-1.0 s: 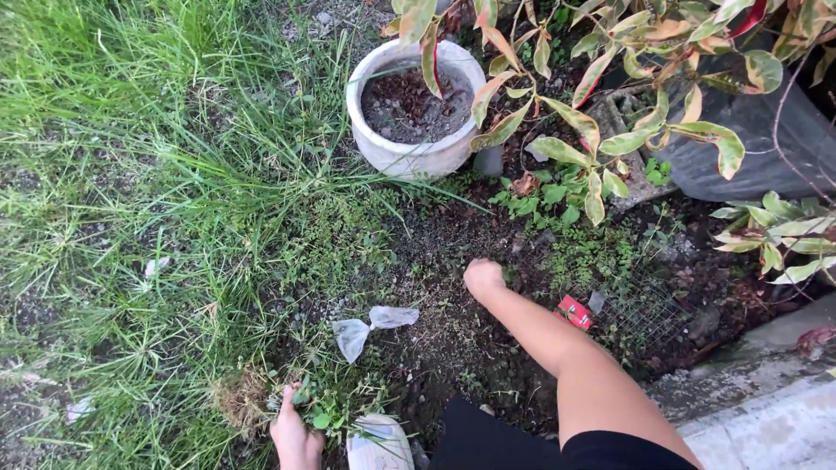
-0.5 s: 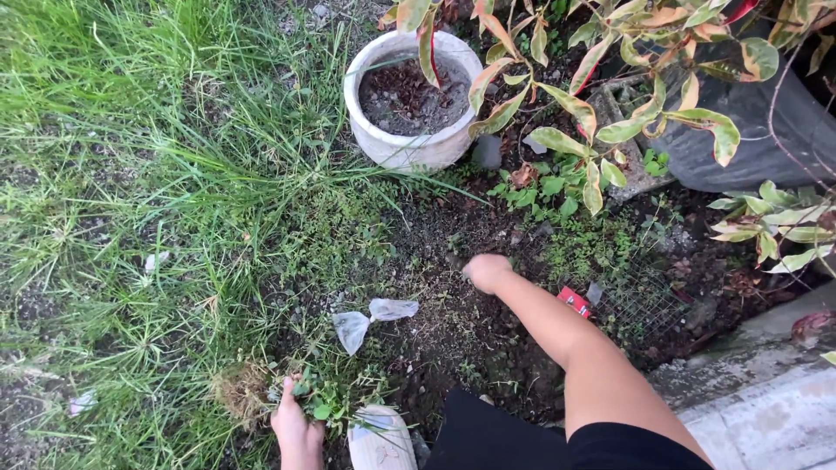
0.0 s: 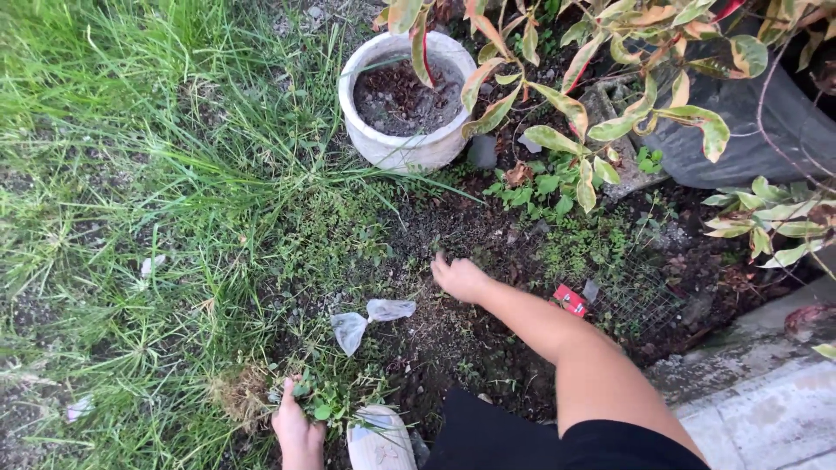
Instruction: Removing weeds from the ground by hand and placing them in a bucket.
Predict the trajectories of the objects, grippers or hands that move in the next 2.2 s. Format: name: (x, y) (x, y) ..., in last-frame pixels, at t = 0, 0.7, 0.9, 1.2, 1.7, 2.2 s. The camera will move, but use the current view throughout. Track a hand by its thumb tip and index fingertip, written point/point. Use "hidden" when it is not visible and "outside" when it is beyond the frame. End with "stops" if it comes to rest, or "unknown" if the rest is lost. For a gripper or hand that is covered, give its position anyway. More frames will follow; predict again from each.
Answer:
bunch of pulled weeds with roots: (277, 396) (278, 389) (275, 389) (274, 386) (301, 357) (364, 297)
small green weed tuft: hidden hidden (579, 239) (580, 250) (481, 264) (410, 287)
left hand: (284, 380)/(297, 376) (283, 375)/(297, 370) (280, 373)/(295, 368) (275, 366)/(291, 364) (311, 344)/(323, 342) (384, 277)/(386, 283)
right hand: (447, 281)/(436, 270) (497, 284)/(504, 281) (547, 264)/(548, 241) (567, 262)/(574, 250) (479, 282)/(481, 287) (420, 292)/(417, 286)

